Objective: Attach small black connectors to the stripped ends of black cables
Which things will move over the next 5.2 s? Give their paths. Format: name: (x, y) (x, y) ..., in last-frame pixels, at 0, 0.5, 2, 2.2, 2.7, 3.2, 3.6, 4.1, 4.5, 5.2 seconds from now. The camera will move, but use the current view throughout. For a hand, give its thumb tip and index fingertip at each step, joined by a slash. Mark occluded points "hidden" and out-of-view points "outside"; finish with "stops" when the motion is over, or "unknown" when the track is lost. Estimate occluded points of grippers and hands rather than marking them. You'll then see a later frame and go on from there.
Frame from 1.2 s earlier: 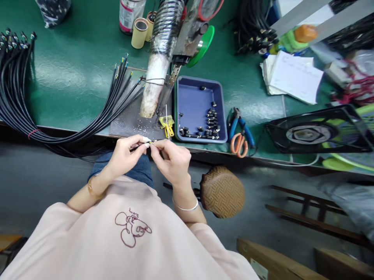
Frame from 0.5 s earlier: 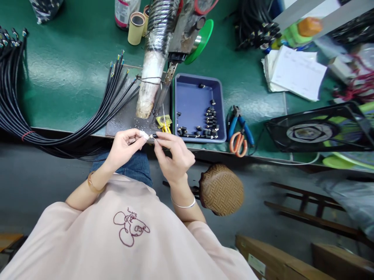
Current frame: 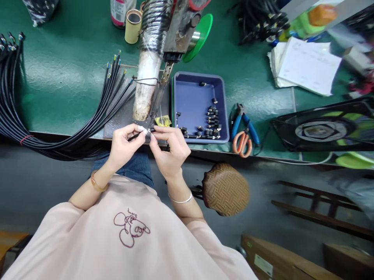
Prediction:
right hand: (153, 135)/(152, 140) (153, 133)/(151, 138) (153, 135)/(152, 141) (153, 135)/(153, 141) (152, 136)/(151, 141) (154, 131)/(154, 136) (154, 131)/(153, 137) (179, 141)/(182, 137) (156, 137)/(156, 140) (153, 136)/(153, 142)

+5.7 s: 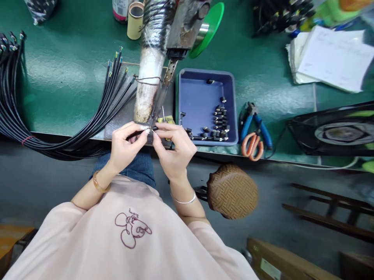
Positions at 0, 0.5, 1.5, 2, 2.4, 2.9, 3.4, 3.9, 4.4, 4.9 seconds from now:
black cable with stripped end: (134, 135) (136, 139) (136, 142) (137, 140) (136, 142) (137, 162) (115, 157) (87, 149) (86, 141) (86, 141)
small black connector: (154, 129) (155, 132) (153, 135) (154, 129) (152, 134) (154, 167) hidden hidden hidden hidden
thin silver solder wire: (164, 114) (164, 116) (161, 123) (161, 122) (162, 122) (172, 117) (195, 101) (208, 81) (214, 77) (199, 83)
left hand: (147, 132)/(149, 135) (148, 135)/(150, 138) (145, 138)/(148, 138) (146, 134)/(149, 137) (144, 137)/(147, 141) (146, 164)/(149, 163) (129, 156)/(129, 154) (98, 144)/(100, 144) (99, 139)/(101, 140) (100, 139)/(101, 139)
right hand: (156, 134)/(153, 139) (155, 137)/(154, 142) (155, 138)/(155, 143) (155, 133)/(154, 139) (155, 139)/(154, 144) (173, 150)/(174, 151) (194, 142)/(192, 146) (219, 118)/(217, 117) (231, 102)/(226, 102) (218, 102)/(214, 101)

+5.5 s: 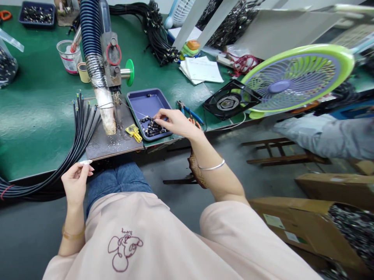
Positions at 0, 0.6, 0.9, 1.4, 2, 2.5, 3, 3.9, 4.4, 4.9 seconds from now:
black cable with stripped end: (77, 170) (80, 167) (78, 164) (87, 139) hidden hidden hidden hidden hidden hidden
small black connector: hidden hidden hidden hidden (160, 130) (178, 127) (176, 125) hidden hidden (156, 132)
thin silver solder wire: (143, 114) (158, 105) (147, 108) (146, 125) (136, 123) (155, 125) (152, 122) (135, 90) (144, 117) (137, 126)
left hand: (90, 164)/(90, 165) (93, 161)/(93, 162) (90, 158)/(91, 158) (89, 138)/(89, 137) (93, 138)/(79, 131) (91, 139)/(88, 135) (86, 130)/(86, 136) (89, 131)/(82, 129) (97, 140)/(95, 141) (141, 179)/(138, 180)
right hand: (156, 121)/(157, 122) (186, 101)/(182, 101) (162, 123)/(162, 125) (156, 127)/(158, 131) (159, 132)/(164, 135) (178, 128)/(181, 131) (179, 124)/(180, 128) (152, 100)/(152, 101) (162, 121)/(167, 123) (156, 135)/(158, 136)

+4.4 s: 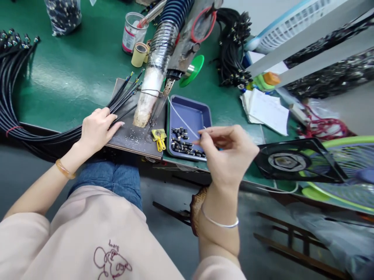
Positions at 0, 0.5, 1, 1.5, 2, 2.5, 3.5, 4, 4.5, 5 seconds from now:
black cable with stripped end: hidden (142, 177) (134, 147) (133, 149) (138, 154) (133, 154) (131, 154) (132, 157) (129, 153) (128, 151)
small black connector: hidden (194, 142) (157, 142) (152, 145) (154, 146) (149, 146) (154, 145) (148, 148) stops
thin silver solder wire: (182, 120) (174, 124) (160, 128) (158, 129) (159, 126) (154, 132) (158, 133) (158, 133) (156, 134) (159, 133)
left hand: (117, 121)/(114, 121) (143, 184)/(139, 183) (148, 151)/(142, 148) (148, 153)/(148, 156) (147, 154)/(149, 154) (146, 154)/(140, 162) (148, 154)/(144, 158) (145, 156)/(147, 160) (146, 152)/(137, 164) (147, 151)/(139, 155)
right hand: (202, 134)/(206, 139) (193, 145)/(195, 147) (157, 148)/(154, 148) (151, 151)/(149, 152) (157, 154)/(152, 155) (149, 155)/(146, 156) (154, 150)/(153, 151) (149, 155)/(146, 154) (145, 156)/(144, 157) (152, 156)/(152, 157)

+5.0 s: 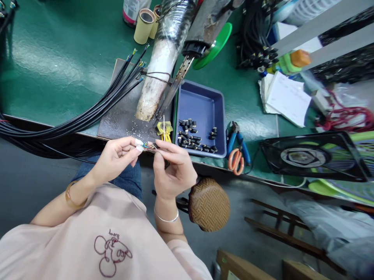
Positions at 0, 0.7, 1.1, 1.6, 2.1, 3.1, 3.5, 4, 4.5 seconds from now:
black cable with stripped end: (129, 149) (133, 139) (134, 135) (135, 134) (133, 139) (134, 143) (131, 145) (133, 141) (135, 136)
small black connector: (152, 145) (153, 135) (154, 131) (155, 130) (154, 134) (155, 138) (149, 141) (151, 136) (152, 130)
thin silver solder wire: (164, 128) (162, 123) hidden hidden hidden (161, 125) (161, 126) (161, 124) (162, 120)
left hand: (150, 149)/(141, 153) (153, 138)/(146, 143) (153, 135)/(148, 139) (156, 132)/(147, 140) (155, 139)/(149, 144) (152, 145)/(147, 146) (145, 144)/(141, 145) (146, 141)/(142, 144) (149, 135)/(145, 138)
right hand: (155, 154)/(156, 155) (155, 142)/(156, 147) (155, 139)/(155, 144) (155, 137)/(155, 142) (156, 140)/(156, 145) (156, 142)/(157, 146) (151, 144)/(152, 150) (154, 140)/(153, 147) (154, 135)/(153, 140)

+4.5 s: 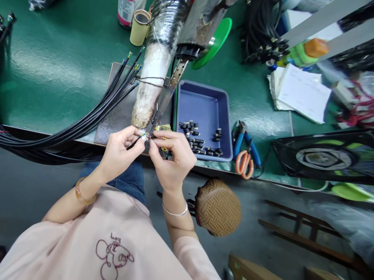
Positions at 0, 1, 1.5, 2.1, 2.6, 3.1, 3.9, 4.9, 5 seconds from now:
small black connector: (150, 136) (148, 139) (150, 136) (148, 140) (151, 138) (152, 137) (146, 144) (150, 140) (150, 140)
thin silver solder wire: (159, 125) (159, 129) (159, 126) (160, 128) hidden hidden (172, 133) (159, 129) (159, 129)
left hand: (146, 141)/(143, 144) (144, 145)/(140, 147) (149, 139)/(142, 144) (147, 141)/(140, 146) (147, 145)/(140, 143) (146, 144)/(138, 144) (132, 148)/(126, 160) (147, 142)/(140, 146) (145, 142)/(140, 146)
right hand: (152, 141)/(150, 147) (150, 145)/(148, 150) (152, 143)/(151, 147) (151, 145)/(152, 148) (151, 143)/(151, 147) (153, 144)/(153, 147) (191, 152)/(192, 151) (153, 147)/(153, 153) (153, 146)/(153, 153)

